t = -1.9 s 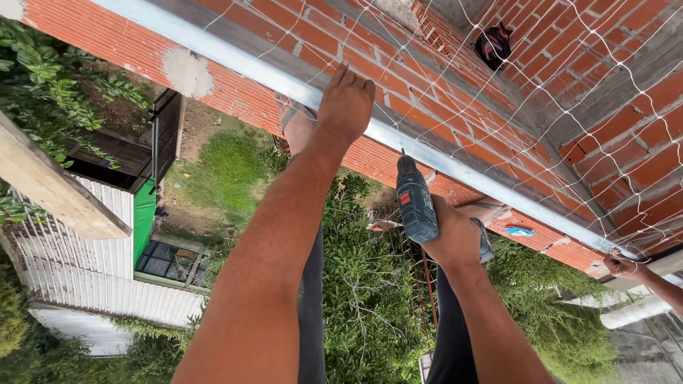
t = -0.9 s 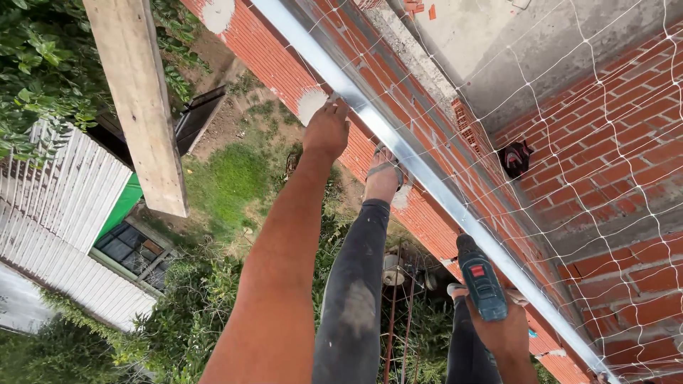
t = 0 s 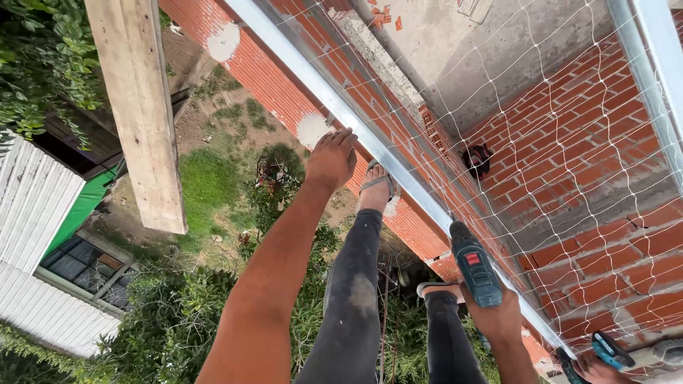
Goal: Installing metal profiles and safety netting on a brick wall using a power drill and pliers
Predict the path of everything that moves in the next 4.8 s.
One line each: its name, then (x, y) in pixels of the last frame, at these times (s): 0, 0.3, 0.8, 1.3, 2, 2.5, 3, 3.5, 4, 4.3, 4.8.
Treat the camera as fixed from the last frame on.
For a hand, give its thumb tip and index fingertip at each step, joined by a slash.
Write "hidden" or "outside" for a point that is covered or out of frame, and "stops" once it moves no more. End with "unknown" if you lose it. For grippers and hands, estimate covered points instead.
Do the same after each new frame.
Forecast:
teal cordless drill: (476, 267) (427, 286) (366, 345) outside outside outside outside outside outside outside outside
left hand: (354, 151)/(355, 137) (397, 234)/(411, 228) (382, 288)/(392, 299) (371, 329)/(370, 348) (422, 379)/(413, 382) outside outside outside outside outside outside
right hand: (462, 288)/(477, 286) (414, 304)/(440, 270) outside outside outside unknown

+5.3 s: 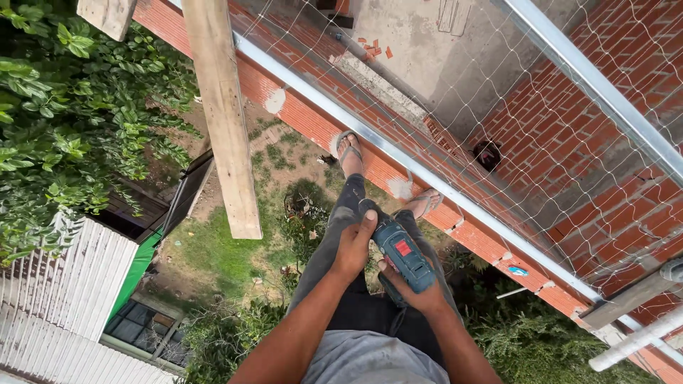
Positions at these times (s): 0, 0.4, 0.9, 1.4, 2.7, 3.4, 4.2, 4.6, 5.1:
teal cordless drill: (402, 252) (426, 215) (429, 190) (391, 178) (384, 182) (384, 182) (417, 204) (418, 184) (409, 195)
left hand: (374, 216)/(375, 244) (337, 205)/(340, 200) (345, 142)/(346, 136) (356, 127)/(358, 126) (352, 123)/(353, 119) (366, 135)/(368, 139) (401, 156)/(404, 160) (410, 152)/(413, 157) (404, 164)/(405, 169)
right hand: (380, 263)/(385, 234) (403, 228)/(402, 232) (410, 196)/(407, 199) (374, 179)/(368, 191) (367, 186)/(368, 190) (368, 186)/(368, 188) (403, 205)/(405, 204) (411, 195)/(419, 187) (404, 203)/(413, 197)

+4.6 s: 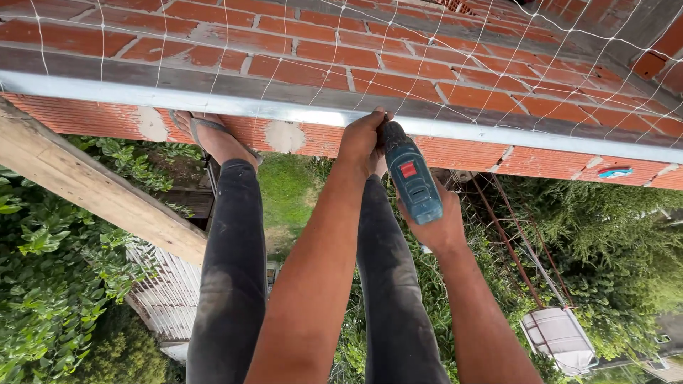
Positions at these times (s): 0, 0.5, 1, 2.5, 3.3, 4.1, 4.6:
left hand: (380, 110)/(389, 115) (381, 124)/(387, 129) (376, 122)/(382, 126) (349, 104)/(344, 115) stops

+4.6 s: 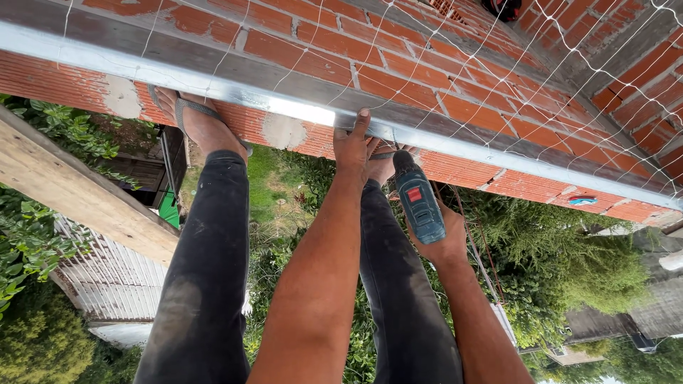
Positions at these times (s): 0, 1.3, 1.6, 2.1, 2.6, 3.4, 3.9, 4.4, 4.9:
teal cordless drill: (418, 203) (417, 211) (440, 225) (448, 220) (451, 216) (448, 215) (448, 211) stops
left hand: (365, 110)/(352, 113) (365, 117)/(356, 125) (372, 137)/(371, 137) (364, 141)/(372, 139) (383, 147)/(392, 147) (384, 144)/(385, 145) (381, 141)/(386, 142) (381, 148)/(388, 148) (381, 144)/(376, 145)
right hand: (410, 217)/(421, 202) (418, 230)/(427, 205) (425, 244)/(439, 235) (425, 232)/(440, 237) (428, 227)/(442, 224) (427, 226)/(436, 223) (427, 224)/(436, 223) (423, 226)/(438, 215) (423, 221)/(434, 223)

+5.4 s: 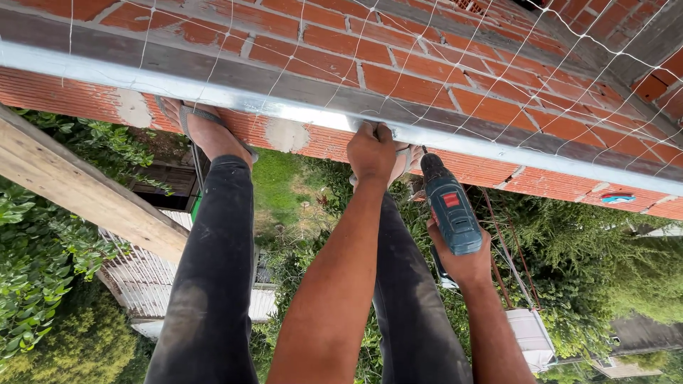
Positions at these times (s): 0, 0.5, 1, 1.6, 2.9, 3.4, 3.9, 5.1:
teal cordless drill: (451, 208) (465, 204) (453, 200) (440, 189) (423, 189) (427, 190) (425, 188) (393, 204)
left hand: (385, 127)/(381, 138) (398, 147)/(398, 144) (398, 142)/(396, 142) (400, 142)/(400, 142) (397, 141)/(397, 141) (398, 142)/(399, 142) (397, 142)/(398, 141) (228, 97)/(242, 109)
right hand: (427, 222)/(441, 214) (438, 222)/(451, 219) (431, 210)/(436, 208) (421, 206)/(427, 198) (422, 212)/(429, 195) (422, 212)/(434, 191) (425, 209)/(430, 191) (387, 233)/(404, 213)

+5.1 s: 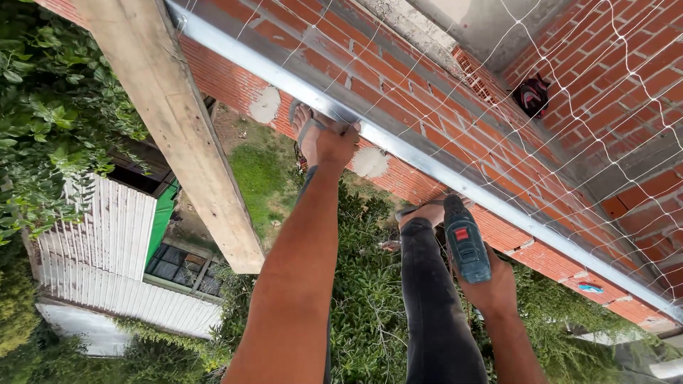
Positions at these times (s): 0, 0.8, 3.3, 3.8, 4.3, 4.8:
teal cordless drill: (465, 242) (465, 242) (414, 340) (419, 345) outside outside
left hand: (355, 125)/(356, 136) (349, 134)/(348, 135) (411, 287)/(439, 326) (417, 291)/(444, 333) (458, 381)/outside outside

